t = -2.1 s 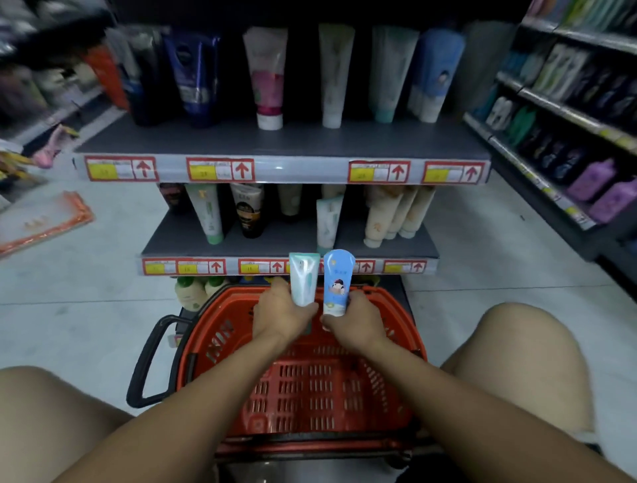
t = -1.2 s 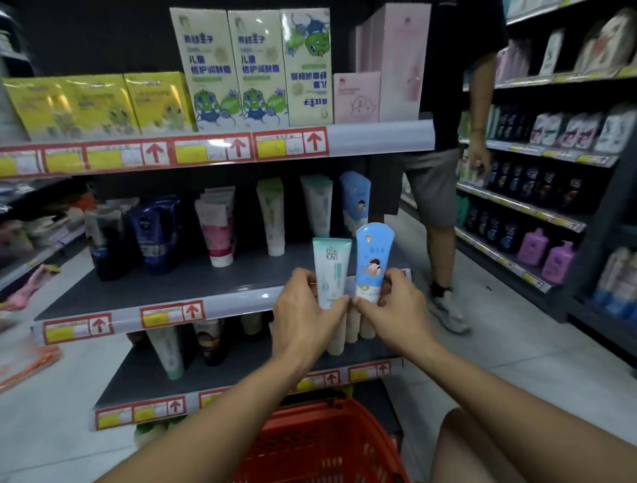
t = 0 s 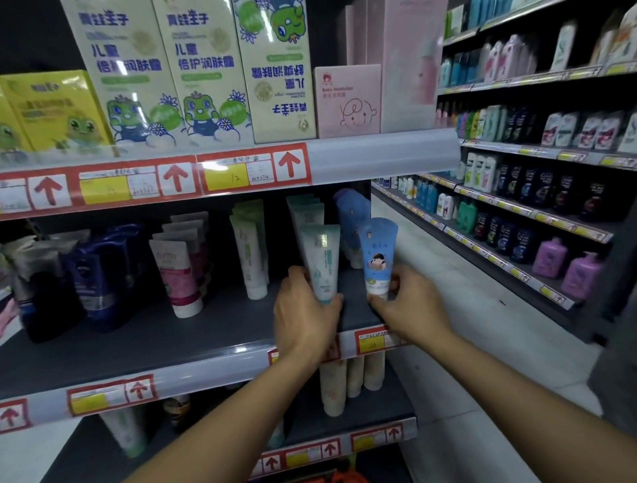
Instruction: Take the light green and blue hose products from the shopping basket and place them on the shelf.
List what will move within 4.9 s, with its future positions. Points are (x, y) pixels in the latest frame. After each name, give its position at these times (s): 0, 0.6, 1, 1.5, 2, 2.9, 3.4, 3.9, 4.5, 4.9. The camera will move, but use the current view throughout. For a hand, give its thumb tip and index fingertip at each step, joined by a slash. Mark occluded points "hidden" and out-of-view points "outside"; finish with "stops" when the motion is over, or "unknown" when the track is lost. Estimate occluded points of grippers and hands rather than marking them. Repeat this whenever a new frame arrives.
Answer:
light green tube with teal cap: (321, 261) (312, 248) stops
light blue tube with cartoon face: (377, 257) (364, 240) (362, 239) (361, 238) (361, 238) (356, 241) stops
left hand: (341, 294)/(311, 279) (328, 279)/(299, 265) (332, 277)/(303, 265) (327, 278)/(302, 264) (332, 283)/(295, 260) (175, 309)/(170, 299) (22, 345)/(15, 329) (42, 327)/outside (61, 320)/(24, 320) (58, 319)/(24, 321)
right hand: (370, 296)/(382, 281) (355, 279)/(369, 271) (352, 276)/(367, 271) (351, 275)/(367, 271) (351, 276)/(369, 272) (243, 310)/(258, 302) (80, 341)/(107, 311) (72, 328)/(121, 303) (83, 325)/(120, 308) (87, 323)/(124, 305)

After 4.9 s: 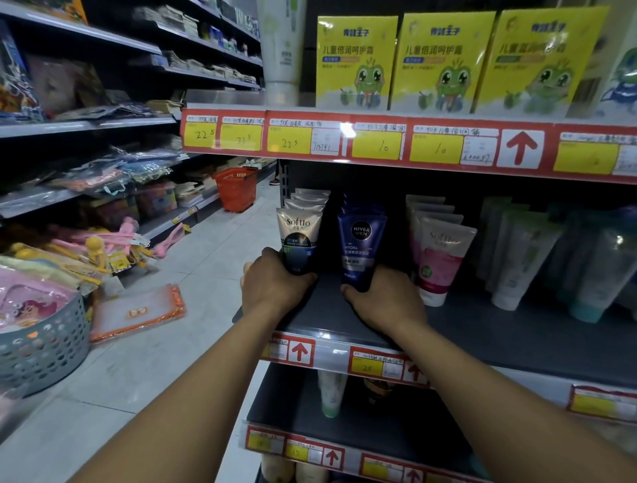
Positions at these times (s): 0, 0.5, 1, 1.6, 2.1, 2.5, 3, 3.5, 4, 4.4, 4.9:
left hand: (318, 270)/(283, 262) (316, 270)/(284, 262) (317, 278)/(276, 252) (374, 296)/(371, 279) (464, 304)/(429, 276) (455, 299)/(415, 274) (453, 295)/(421, 280) (454, 298)/(418, 280) (455, 298)/(417, 279) (454, 298)/(416, 279) (458, 301)/(414, 275)
right hand: (342, 282)/(364, 274) (343, 281)/(365, 274) (341, 285)/(361, 277) (392, 307)/(404, 305) (529, 316)/(534, 314) (501, 303)/(537, 295) (503, 300)/(518, 299) (506, 300)/(523, 302) (506, 300)/(524, 301) (508, 300)/(526, 300) (512, 299)/(532, 302)

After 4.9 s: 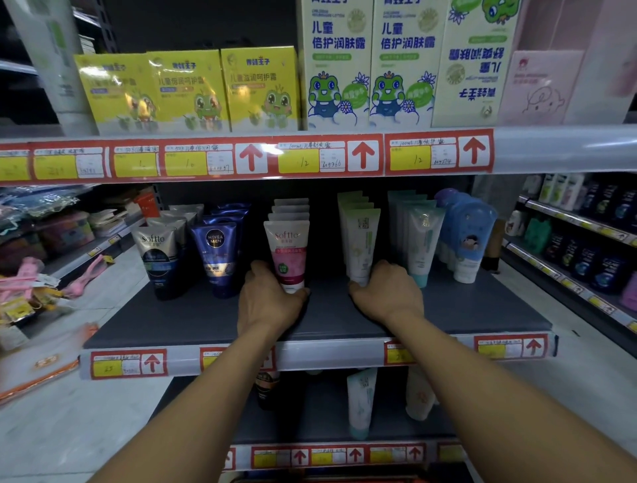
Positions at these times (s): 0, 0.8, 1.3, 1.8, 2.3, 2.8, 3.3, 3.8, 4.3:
left hand: (309, 288)/(273, 272) (375, 290)/(376, 279) (432, 287)/(397, 266) (435, 278)/(400, 264) (432, 278)/(402, 268) (433, 277)/(405, 267) (432, 276)/(404, 269) (432, 275)/(402, 268) (434, 284)/(405, 274)
right hand: (353, 279)/(373, 278) (430, 273)/(442, 286) (464, 279)/(484, 270) (453, 271)/(486, 269) (459, 272)/(483, 272) (461, 272)/(483, 272) (463, 273)/(487, 272) (461, 272)/(485, 273) (469, 269)/(485, 273)

